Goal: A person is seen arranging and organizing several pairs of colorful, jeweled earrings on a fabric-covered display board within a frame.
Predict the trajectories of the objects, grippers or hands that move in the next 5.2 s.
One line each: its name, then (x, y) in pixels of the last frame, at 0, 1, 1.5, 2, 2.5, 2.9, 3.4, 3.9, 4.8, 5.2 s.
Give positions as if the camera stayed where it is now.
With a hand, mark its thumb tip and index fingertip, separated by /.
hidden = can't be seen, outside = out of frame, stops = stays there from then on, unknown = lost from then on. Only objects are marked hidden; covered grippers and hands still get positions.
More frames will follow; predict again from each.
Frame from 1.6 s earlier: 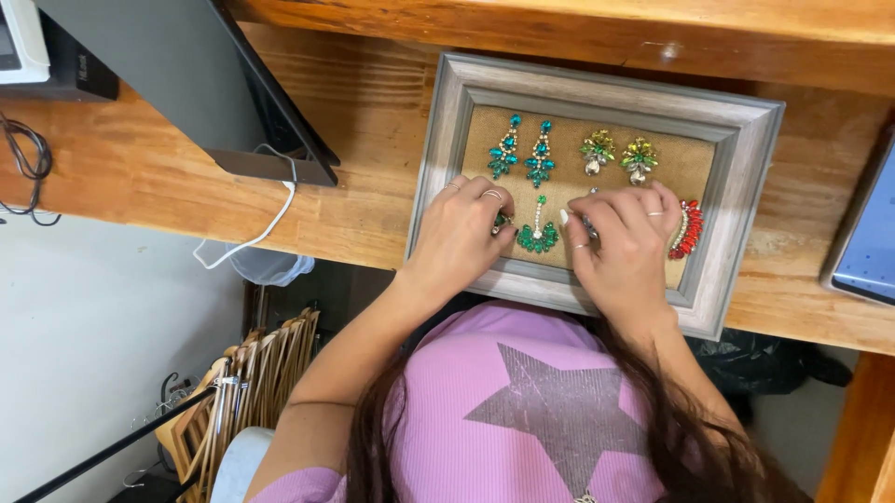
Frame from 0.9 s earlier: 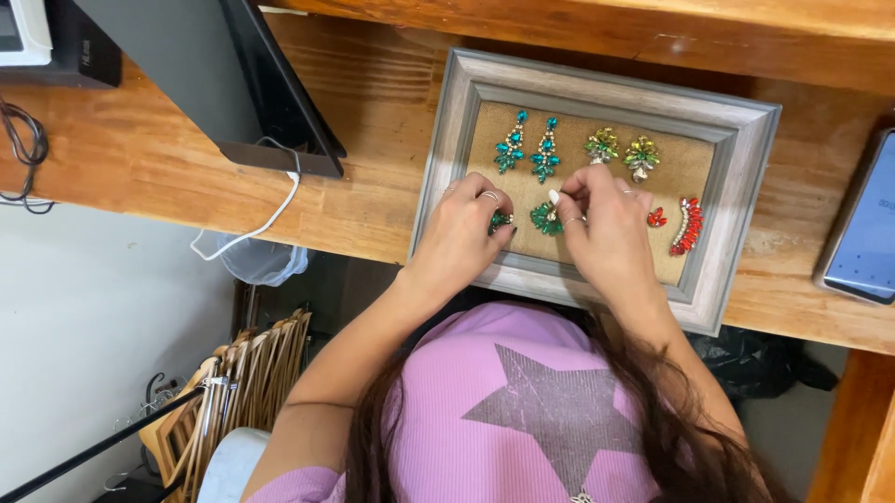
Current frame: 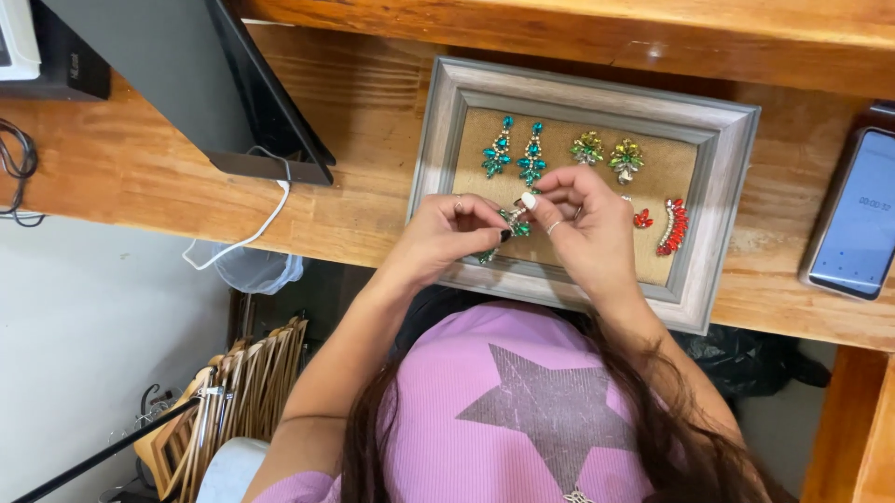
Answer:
green fan earring: (487, 253) (375, 219) stops
green fan earring: (515, 221) (364, 183) stops
silver flower earring: (578, 221) (578, 221) (567, 233) (492, 230) (491, 224) (501, 230) stops
silver flower earring: hidden hidden hidden (603, 225) (603, 225) (603, 225) (608, 235) (539, 232) stops
left hand: (504, 240)/(504, 223) (386, 213)/(377, 198) (380, 220)/(376, 216) (452, 221)/(446, 197) (497, 231)/(495, 199) (523, 277)/(508, 198) (522, 292)/(506, 208) (513, 257)/(502, 210) (515, 262)/(503, 212) (516, 261)/(505, 205)
right hand: (538, 198)/(544, 182) (594, 201)/(607, 191) (572, 211)/(581, 202) (490, 208)/(498, 200) (499, 196)/(505, 194) (619, 195)/(629, 189) (616, 213)/(630, 208) (541, 209)/(548, 203) (537, 201)/(545, 196) (548, 202)/(559, 183)

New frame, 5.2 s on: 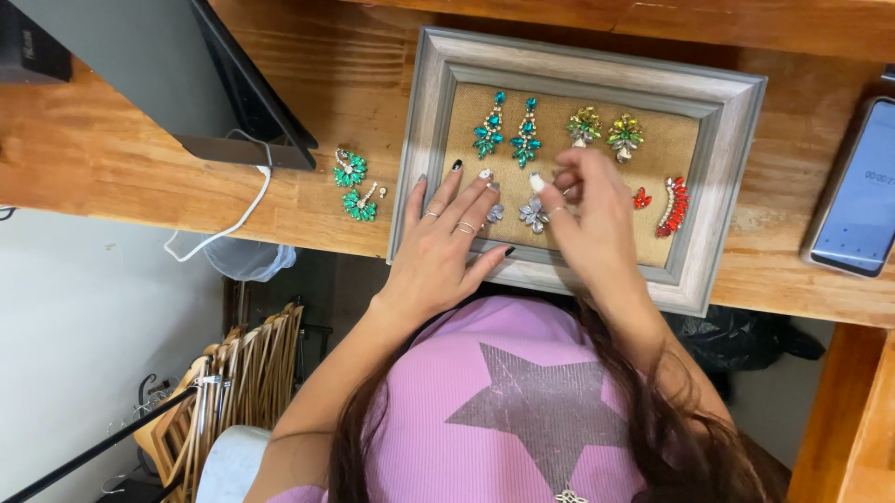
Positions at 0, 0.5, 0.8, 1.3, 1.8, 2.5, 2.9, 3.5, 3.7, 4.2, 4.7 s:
small red stud earring: (640, 198) (640, 198) (640, 198) (640, 198) (640, 198) (637, 196) (639, 197) (591, 195) stops
curved red jeweled earring: (674, 207) (674, 207) (674, 207) (674, 207) (674, 207) (674, 207) (674, 207) (674, 207) (674, 207) (666, 210) (644, 213)
left hand: (509, 248)/(497, 189) (508, 266)/(503, 216) (510, 271)/(506, 216) (514, 234)/(498, 183) (476, 202)/(486, 187) (524, 236)/(528, 232) (520, 242)/(531, 227) (547, 275)/(544, 214) (556, 280)/(556, 213) (595, 294)/(598, 210) (570, 300)/(571, 219)
right hand: (543, 185)/(553, 165) (661, 253)/(661, 253) (529, 268)/(535, 218) (537, 234)/(537, 188) (610, 187)/(611, 182) (634, 212)/(645, 198) (633, 211)/(649, 199) (581, 209)/(601, 198) (579, 209)/(598, 196) (667, 213)/(691, 202) (657, 201)/(668, 191)

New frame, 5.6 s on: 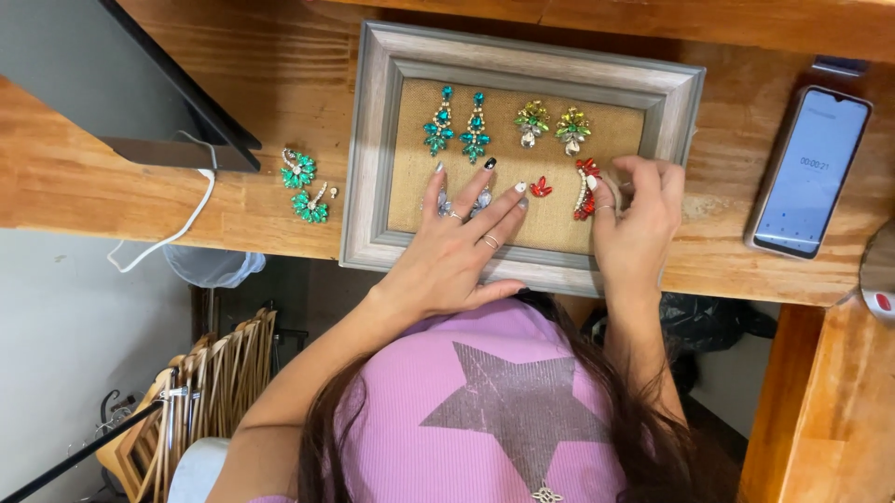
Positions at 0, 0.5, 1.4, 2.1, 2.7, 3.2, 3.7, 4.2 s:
yellow-green cluster earring: (531, 122) (531, 122) hidden (536, 134) (548, 115) (545, 128) stops
yellow-green cluster earring: (573, 130) (573, 130) hidden (564, 138) (588, 124) stops
left hand: (528, 289)/(524, 208) (526, 287)/(518, 204) (539, 152)/(568, 115) (531, 158)/(562, 100) (545, 150)/(570, 69) (542, 148)/(573, 107) (540, 150)/(563, 130) (537, 153)/(562, 128)
right hand: (603, 181)/(616, 163) (555, 245)/(583, 180) (552, 171)/(551, 119) (551, 158)/(560, 107) (582, 146)/(595, 101) (578, 149)/(591, 106) (574, 143)/(581, 107) (585, 142)/(587, 104)

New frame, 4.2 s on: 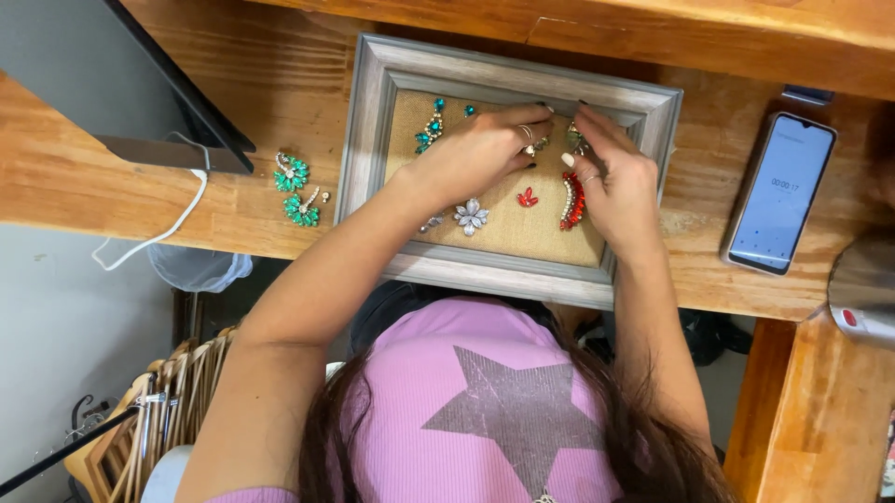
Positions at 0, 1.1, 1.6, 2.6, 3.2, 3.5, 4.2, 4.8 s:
left hand: (525, 164)/(549, 141) (516, 153)/(545, 108) (448, 159)/(436, 95) (426, 101)/(438, 93) (404, 255)/(400, 247) (414, 271)/(405, 260) (447, 273)/(462, 223) (429, 258)/(428, 207)
right hand: (570, 155)/(573, 119) (616, 140)/(619, 106) (531, 181)/(525, 139) (501, 122)/(497, 110) (534, 262)/(537, 263) (516, 266)/(519, 268) (567, 213)/(574, 210) (459, 253)/(455, 210)

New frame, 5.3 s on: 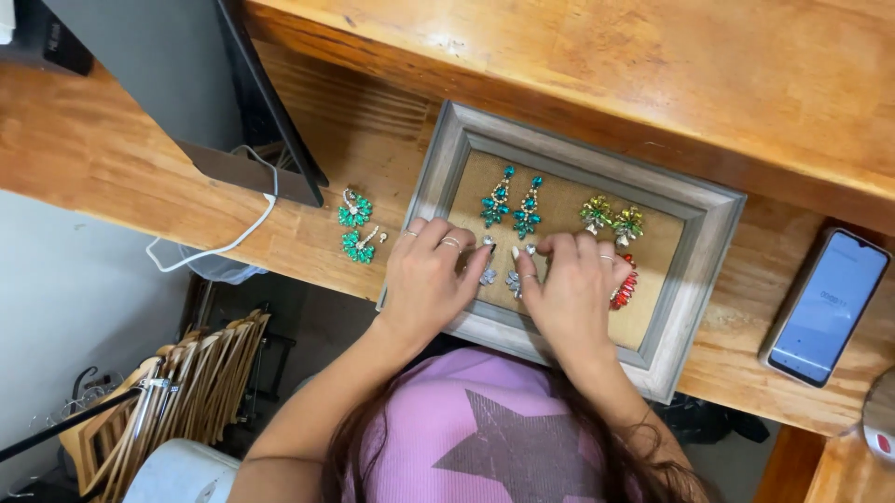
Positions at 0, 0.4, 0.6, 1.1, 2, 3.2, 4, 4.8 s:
silver flower earring: (485, 271) (487, 250) (482, 253) (477, 284) (488, 272) (483, 270) (488, 268) (492, 274)
silver flower earring: (516, 279) (523, 283) (536, 298) (527, 291) stops
left hand: (488, 248)/(472, 244) (494, 248)/(480, 236) (489, 251)/(484, 240) (489, 267)/(489, 250) (493, 245)/(499, 235) (473, 291)/(475, 272) (485, 342)/(490, 282) (504, 351)/(505, 276)
right hand: (521, 258)/(543, 254) (527, 261)/(541, 257) (547, 279)/(558, 273) (538, 269)/(542, 259) (539, 260)/(539, 257) (556, 279)/(555, 273) (533, 334)/(530, 299) (516, 314)/(534, 274)

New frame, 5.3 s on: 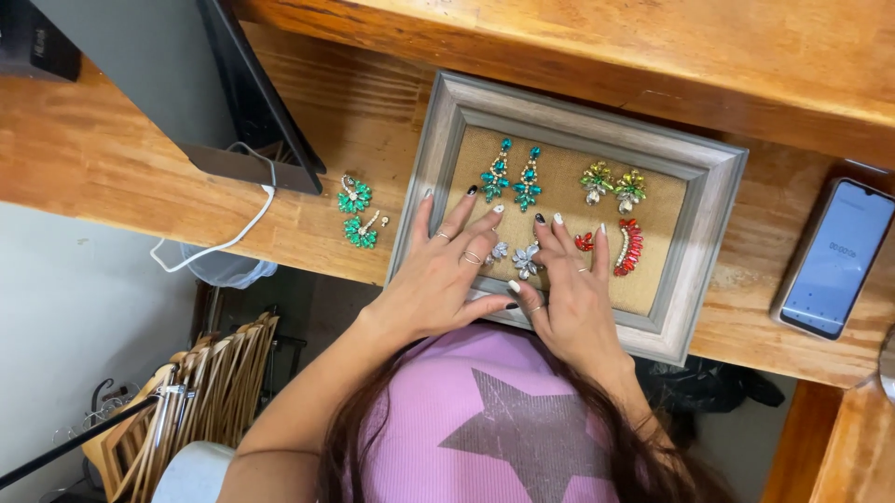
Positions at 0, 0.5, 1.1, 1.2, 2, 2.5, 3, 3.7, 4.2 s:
left hand: (515, 308)/(495, 241) (494, 316)/(500, 255) (516, 305)/(508, 236) (513, 306)/(509, 239) (528, 341)/(527, 289) (531, 339)/(533, 279) (585, 342)/(591, 252) (572, 320)/(590, 261) (606, 179)/(603, 154)
right hand: (512, 285)/(534, 261) (529, 302)/(537, 297) (577, 296)/(580, 291) (595, 293)/(600, 289) (575, 248)/(590, 236) (616, 260)/(628, 241) (614, 292)/(629, 253) (620, 294)/(639, 249) (644, 185)/(641, 177)

